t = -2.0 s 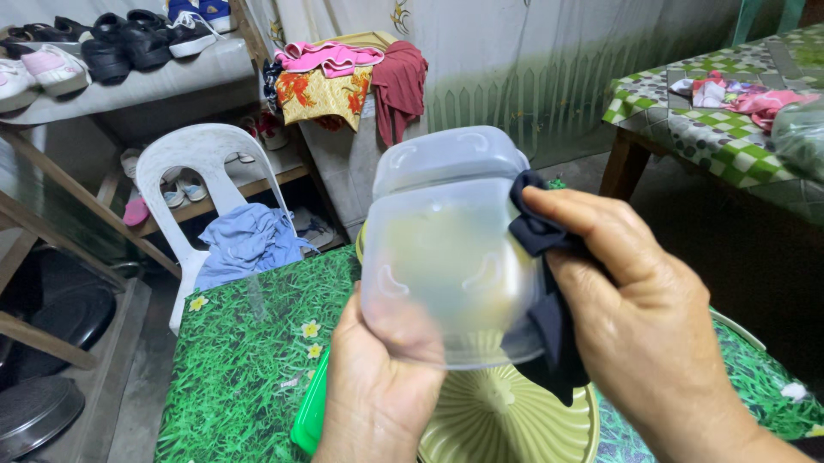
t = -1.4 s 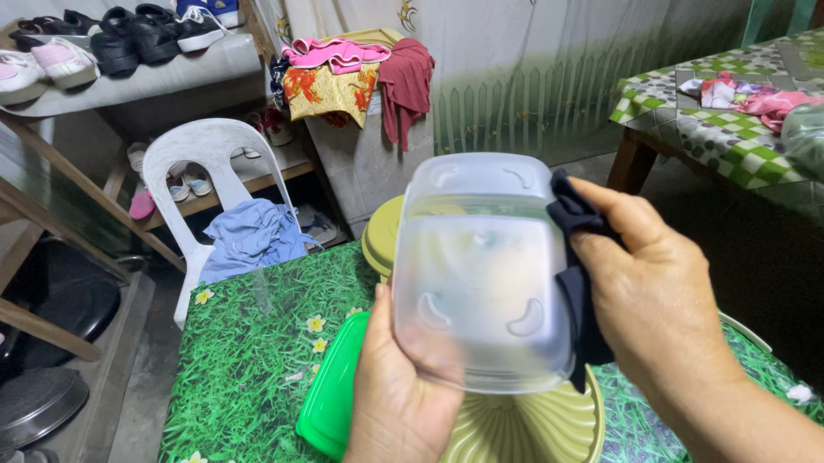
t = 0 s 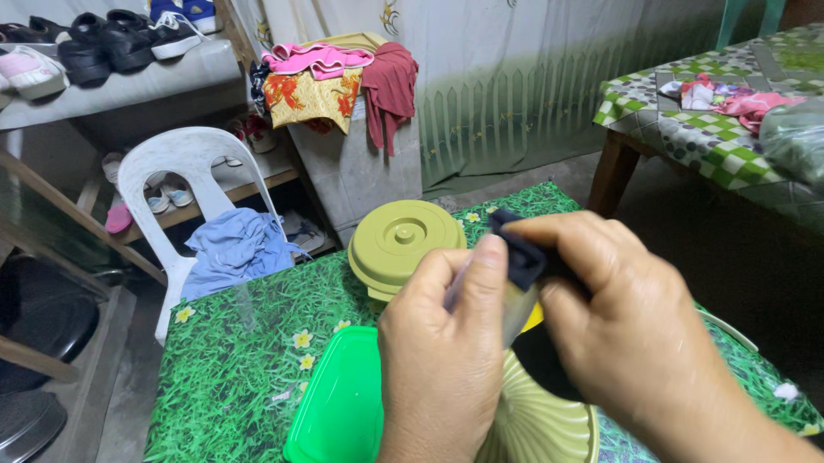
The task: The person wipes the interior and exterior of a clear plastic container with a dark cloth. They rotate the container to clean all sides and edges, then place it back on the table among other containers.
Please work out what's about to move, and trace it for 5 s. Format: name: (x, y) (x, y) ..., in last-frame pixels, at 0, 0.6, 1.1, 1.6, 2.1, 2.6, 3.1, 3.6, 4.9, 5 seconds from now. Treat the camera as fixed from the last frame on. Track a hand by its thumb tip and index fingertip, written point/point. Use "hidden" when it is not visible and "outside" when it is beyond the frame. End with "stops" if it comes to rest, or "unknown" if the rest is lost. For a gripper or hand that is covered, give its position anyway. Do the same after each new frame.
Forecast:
clear plastic divided container: (510, 298) (516, 300) (490, 260) (504, 264) (529, 285) (530, 302) (519, 319) (533, 359) (577, 382) (554, 375)
dark navy cloth: (534, 277) (539, 294) (514, 241) (551, 294) (584, 266) (572, 289) (625, 308) (606, 340) (599, 294) (571, 308)
left hand: (485, 249)/(492, 285) (468, 249)/(489, 286) (492, 251)/(499, 271) (475, 266)/(494, 278) (550, 291)/(531, 297) (479, 267)/(498, 311) (391, 264)/(416, 323) (478, 277)/(477, 306) (534, 348)/(532, 375) (510, 338)/(519, 365)
right hand: (548, 283)/(522, 238) (553, 274)/(535, 237) (528, 268)/(525, 218) (551, 267)/(537, 219) (582, 243)/(578, 210) (571, 261)/(562, 222) (606, 257)/(580, 235) (588, 308)/(559, 281) (600, 321)/(595, 264) (593, 355)/(578, 282)

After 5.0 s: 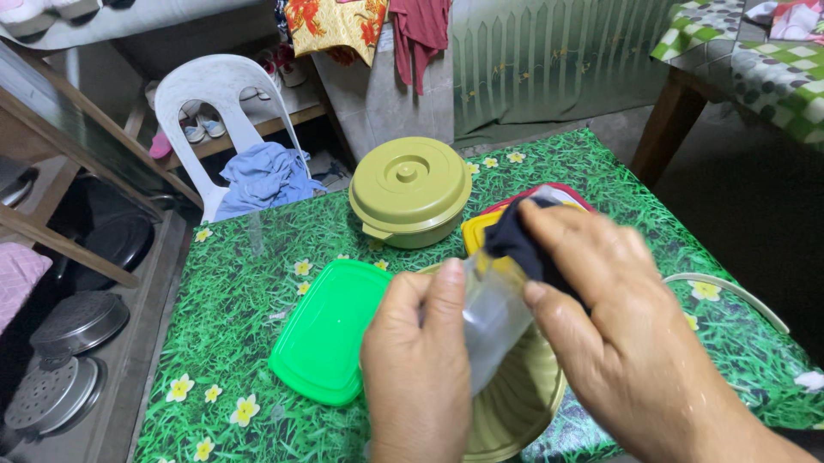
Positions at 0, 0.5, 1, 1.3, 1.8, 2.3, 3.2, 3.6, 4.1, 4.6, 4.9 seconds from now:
clear plastic divided container: (496, 309) (483, 293) (485, 282) (513, 273) (527, 283) (520, 301) (521, 266) (502, 290) (474, 287) (459, 292) (517, 284)
dark navy cloth: (521, 242) (507, 247) (506, 232) (589, 259) (644, 285) (579, 325) (585, 290) (582, 295) (532, 259) (596, 269) (491, 266)
left hand: (454, 267)/(464, 297) (440, 251)/(457, 285) (451, 251)/(454, 288) (449, 259)/(456, 282) (398, 274)/(412, 322) (496, 235)/(492, 262) (437, 205)/(482, 275) (399, 217)/(439, 284) (375, 248)/(431, 260) (399, 284)/(368, 251) (436, 275)/(417, 238)
right hand: (536, 292)/(533, 215) (508, 290)/(517, 220) (523, 263)/(527, 212) (574, 208)/(574, 176) (639, 184)/(598, 196) (524, 245)/(503, 230) (571, 189)/(543, 175) (569, 194)/(538, 177) (536, 285)/(539, 240) (593, 228)/(584, 204) (469, 323)/(460, 274)

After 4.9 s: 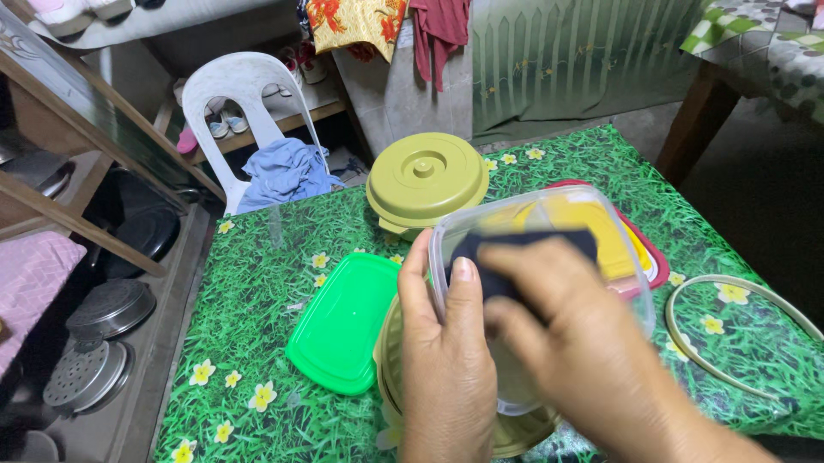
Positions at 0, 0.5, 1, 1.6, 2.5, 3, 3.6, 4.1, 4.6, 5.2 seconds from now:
clear plastic divided container: (541, 277) (539, 275) (539, 298) (529, 253) (538, 270) (559, 270) (498, 275) (505, 274) (537, 280) (520, 215)
dark navy cloth: (515, 257) (539, 272) (509, 251) (550, 261) (505, 307) (542, 333) (525, 279) (524, 334) (531, 369) (548, 278)
left hand: (458, 264)/(439, 228) (454, 256)/(444, 220) (488, 277)/(461, 215) (438, 239)/(430, 196) (476, 260)/(442, 228) (483, 268)/(486, 242) (432, 259)/(461, 261) (474, 282)/(483, 263) (518, 308)/(506, 267) (508, 245)/(483, 216)
right hand: (490, 313)/(482, 264) (464, 333)/(464, 309) (521, 284)/(519, 264) (515, 344)/(497, 334) (475, 309)/(461, 302) (499, 267)/(480, 268) (545, 311)/(543, 278) (564, 377)/(535, 345) (569, 407)/(517, 363) (549, 327)/(542, 298)

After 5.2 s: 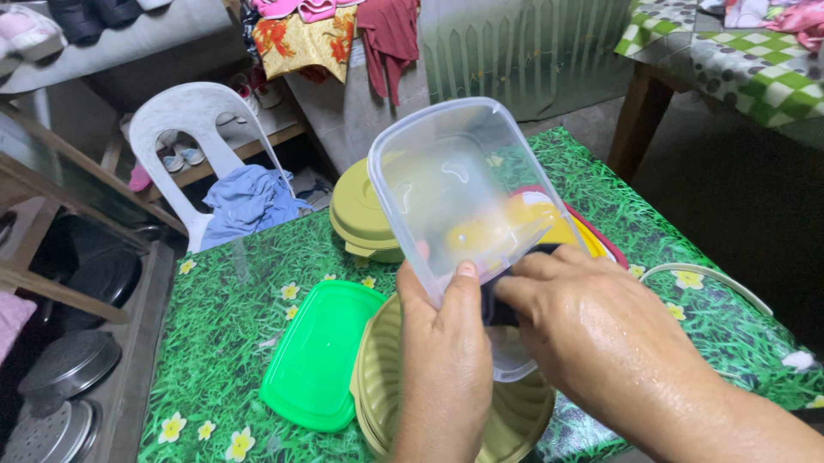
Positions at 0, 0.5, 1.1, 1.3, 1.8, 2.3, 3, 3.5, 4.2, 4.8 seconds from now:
clear plastic divided container: (474, 231) (456, 227) (477, 251) (453, 246) (415, 223) (399, 272) (372, 256) (436, 271) (459, 253) (445, 248)
dark navy cloth: (509, 289) (485, 309) (504, 306) (483, 307) (473, 294) (505, 257) (464, 294) (513, 243) (533, 268) (547, 245)
left hand: (465, 263)/(439, 235) (445, 276)/(416, 240) (461, 292)/(413, 247) (441, 281)/(401, 244) (406, 263)/(380, 242) (396, 283)/(398, 269) (369, 297)/(359, 284) (419, 297)/(386, 280) (454, 293)/(400, 255) (449, 283)/(394, 261)
right hand: (515, 338)/(506, 309) (494, 355)/(468, 327) (511, 347)/(492, 315) (498, 359)/(478, 336) (497, 349)/(473, 319) (511, 316)/(498, 278) (487, 355)/(456, 316) (531, 284)/(523, 245) (519, 343)/(495, 312) (517, 322)/(496, 294)

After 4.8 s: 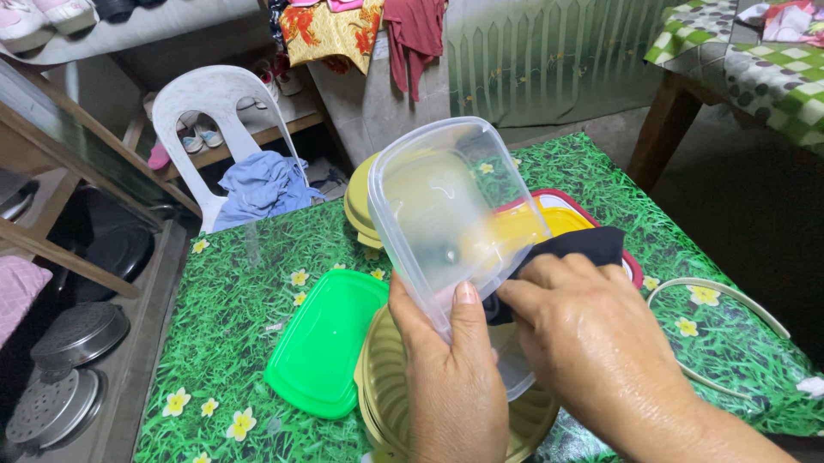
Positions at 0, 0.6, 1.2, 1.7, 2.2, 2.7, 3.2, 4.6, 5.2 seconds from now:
clear plastic divided container: (461, 251) (444, 236) (481, 321) (456, 299) (475, 292) (463, 298) (384, 261) (444, 297) (477, 271)
dark navy cloth: (566, 255) (499, 297) (585, 319) (505, 284) (502, 277) (496, 244) (473, 257) (404, 366) (461, 329)
left hand: (464, 286)/(408, 260) (430, 276)/(388, 249) (399, 245)/(369, 226) (421, 245)/(426, 262) (414, 244)/(458, 299) (431, 247)/(450, 301) (272, 220)/(341, 259) (363, 288)/(437, 293) (419, 299)/(406, 259)
right hand: (530, 330)/(509, 301) (497, 365)/(467, 335) (566, 291)/(533, 256) (500, 267)/(492, 223) (498, 266)/(486, 238) (502, 250)/(486, 218) (470, 284)/(469, 243) (443, 403)/(411, 360) (443, 369)/(433, 331)

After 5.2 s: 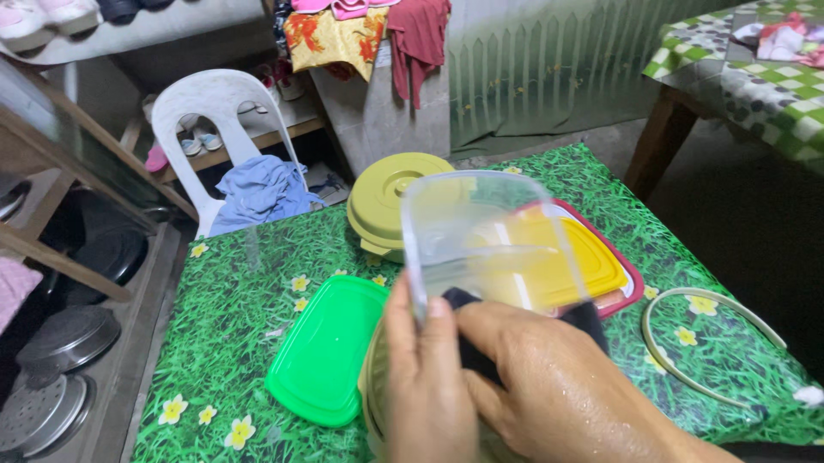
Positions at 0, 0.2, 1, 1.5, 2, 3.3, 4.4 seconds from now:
clear plastic divided container: (492, 277) (492, 277) (508, 267) (538, 277) (515, 275) (462, 300) (330, 352)
dark navy cloth: (476, 334) (481, 315) (501, 297) (518, 375) (502, 360) (466, 295) (295, 338)
left hand: (434, 303)/(420, 263) (447, 293)/(424, 251) (483, 305)/(428, 244) (465, 258)/(418, 225) (443, 271)/(410, 235) (433, 284)/(421, 242) (262, 337)/(256, 277)
right hand: (458, 374)/(447, 336) (490, 343)/(478, 312) (518, 318)/(526, 308) (477, 314)/(460, 301) (456, 306)/(434, 278) (429, 260)/(412, 225) (313, 364)/(299, 355)

